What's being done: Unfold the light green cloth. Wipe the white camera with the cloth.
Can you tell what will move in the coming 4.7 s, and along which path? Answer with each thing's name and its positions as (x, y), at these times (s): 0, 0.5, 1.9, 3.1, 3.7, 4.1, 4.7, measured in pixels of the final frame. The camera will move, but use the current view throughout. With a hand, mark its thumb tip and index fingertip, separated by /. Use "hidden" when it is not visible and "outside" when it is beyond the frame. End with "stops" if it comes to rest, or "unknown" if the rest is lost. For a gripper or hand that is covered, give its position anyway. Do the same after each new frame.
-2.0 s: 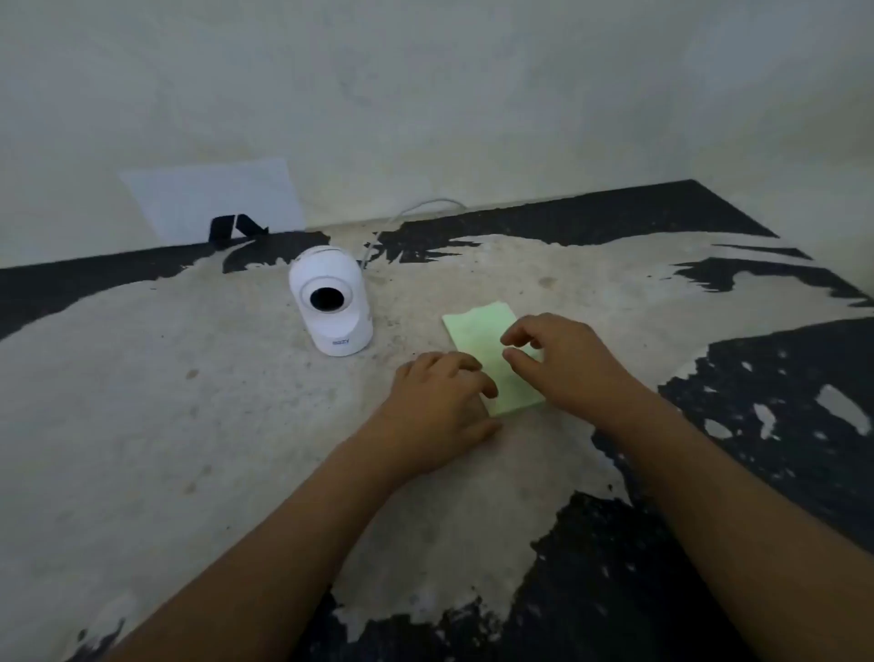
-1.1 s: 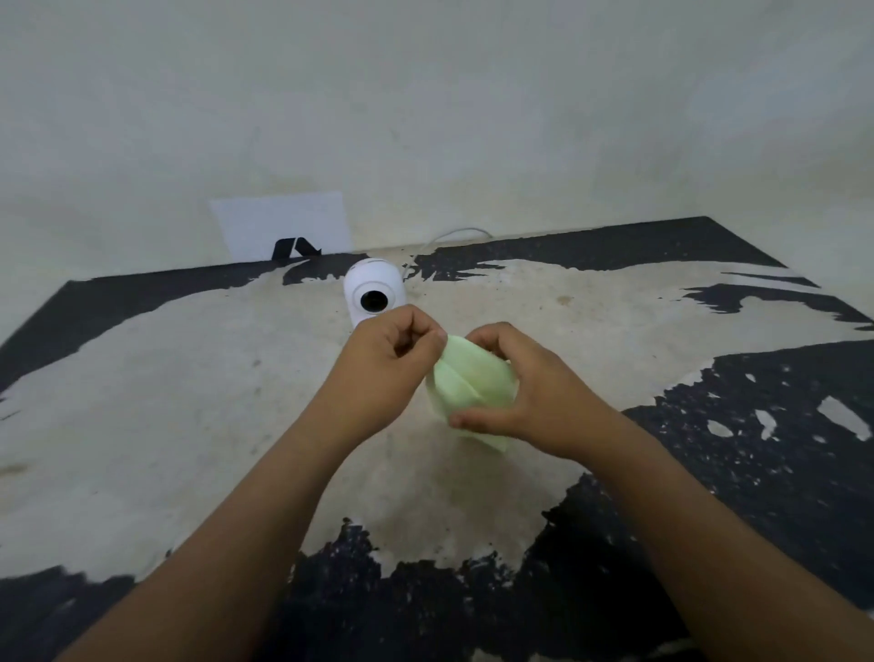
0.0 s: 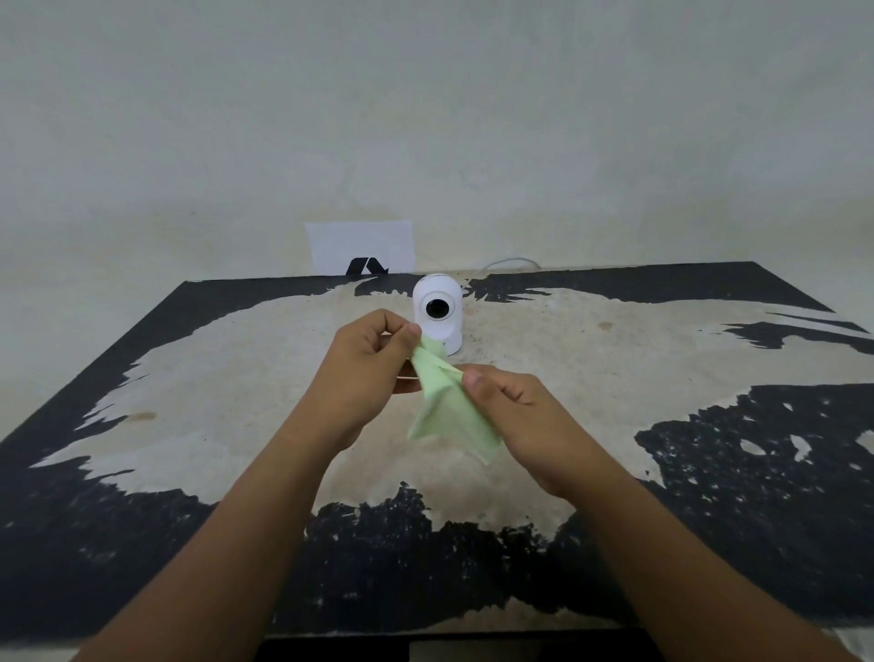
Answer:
light green cloth: (449, 403) (448, 385) (450, 402) (497, 333) (477, 319) (463, 310) (464, 282)
left hand: (412, 326)/(418, 346) (422, 313)/(423, 344) (430, 379)/(443, 382) (433, 352)/(411, 316) (446, 343)/(417, 314) stops
right hand: (462, 373)/(432, 383) (471, 334)/(445, 348) (451, 378)/(446, 375) (497, 320)/(498, 320) (448, 284)/(452, 285) (436, 302)/(453, 300) (451, 286)/(452, 283)

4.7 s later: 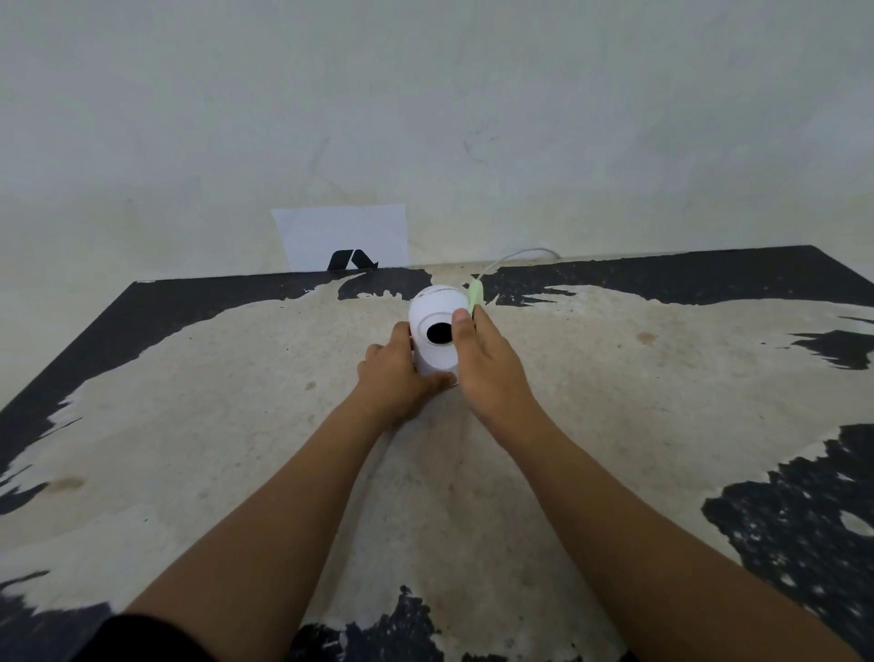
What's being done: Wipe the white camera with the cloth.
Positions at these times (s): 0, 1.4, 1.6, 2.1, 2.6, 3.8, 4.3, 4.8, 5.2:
light green cloth: (475, 296) (377, 374) (365, 351) (403, 331) (407, 333) (433, 374) (454, 388) (482, 274) (409, 318)
left hand: (453, 372)/(415, 333) (368, 357)/(360, 367) (370, 346)/(367, 347) (421, 332)/(443, 317) (419, 334)/(436, 308) (432, 382)/(443, 351) (432, 349)/(452, 352) (459, 364)/(416, 319) (453, 365)/(433, 344)
right hand: (460, 307)/(459, 296) (490, 315)/(482, 304) (477, 304)/(472, 292) (464, 302)/(464, 297) (464, 300)/(465, 297) (466, 305)/(465, 301) (458, 375)/(453, 370) (474, 268)/(480, 272) (389, 322)/(397, 303)

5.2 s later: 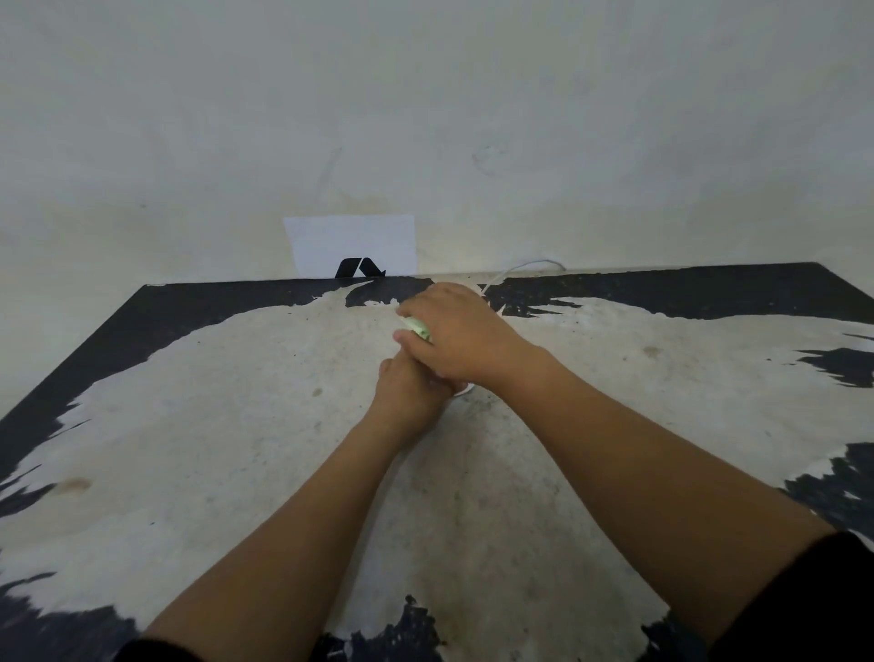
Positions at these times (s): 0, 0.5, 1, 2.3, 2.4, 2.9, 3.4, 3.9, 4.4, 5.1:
light green cloth: (418, 328) (454, 299) (446, 302) (496, 375) (494, 380) (440, 381) (438, 363) (483, 382) (459, 386) (485, 381)
left hand: (460, 374)/(440, 353) (454, 373)/(437, 350) (464, 376)/(428, 335) (441, 385)/(416, 335) (430, 381)/(414, 342) (427, 372)/(422, 378) (423, 344)/(416, 338) (479, 351)/(424, 323) (446, 359)/(424, 326) (481, 354)/(426, 336)
right hand: (398, 330)/(405, 312) (407, 341)/(444, 290) (417, 299)/(443, 290) (504, 363)/(481, 357) (498, 367)/(479, 362) (481, 317)/(480, 306) (459, 298)/(454, 298) stops

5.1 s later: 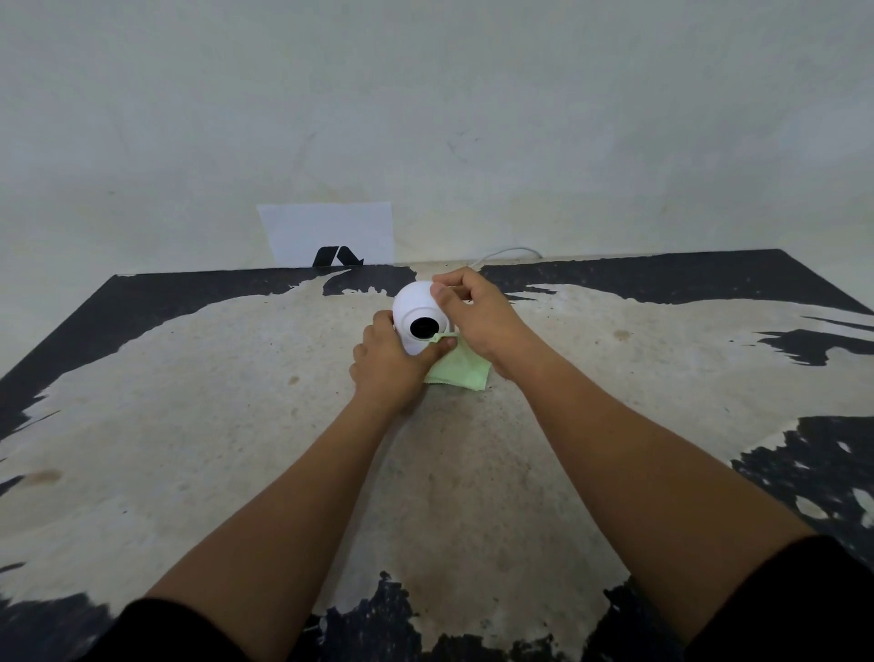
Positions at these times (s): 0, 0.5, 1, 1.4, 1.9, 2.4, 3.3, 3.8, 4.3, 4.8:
light green cloth: (460, 366) (418, 383) (437, 402) (436, 380) (393, 371) (433, 373) (455, 354) (433, 363) (422, 341) (442, 326)
left hand: (456, 339)/(402, 322) (405, 364)/(391, 382) (412, 374)/(418, 381) (414, 273)/(419, 282) (415, 279)/(420, 288) (413, 278)/(419, 286) (413, 279)/(419, 285) (393, 281)/(383, 268) (398, 332)/(397, 331) (433, 316)/(403, 292)
right hand: (436, 284)/(432, 283) (442, 286)/(442, 284) (441, 395)/(455, 397) (436, 370)/(462, 351) (398, 363)/(452, 321) (432, 363)/(446, 319) (456, 345)/(470, 358) (441, 352)/(452, 362) (445, 286)/(440, 287) (437, 283)/(428, 280)

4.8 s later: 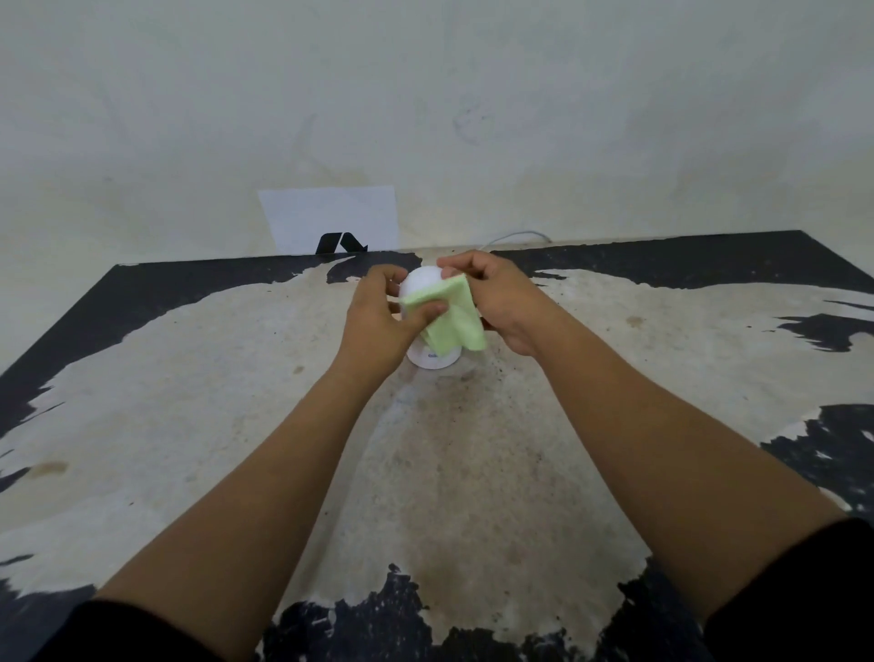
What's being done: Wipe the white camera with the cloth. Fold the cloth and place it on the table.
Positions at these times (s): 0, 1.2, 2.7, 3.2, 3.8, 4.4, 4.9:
light green cloth: (449, 314) (446, 341) (433, 340) (440, 395) (487, 388) (539, 413) (593, 407)
left hand: (440, 303)/(408, 279) (446, 323)/(409, 279) (412, 324)/(407, 307) (419, 380)/(428, 391) (501, 427)/(509, 396) (482, 401)/(509, 399) (583, 446)/(578, 443)
right hand: (444, 270)/(434, 266) (444, 274)/(436, 267) (445, 275)/(436, 267) (461, 381)/(449, 380) (491, 398)/(482, 395) (581, 382)/(569, 391) (555, 335)/(542, 339)

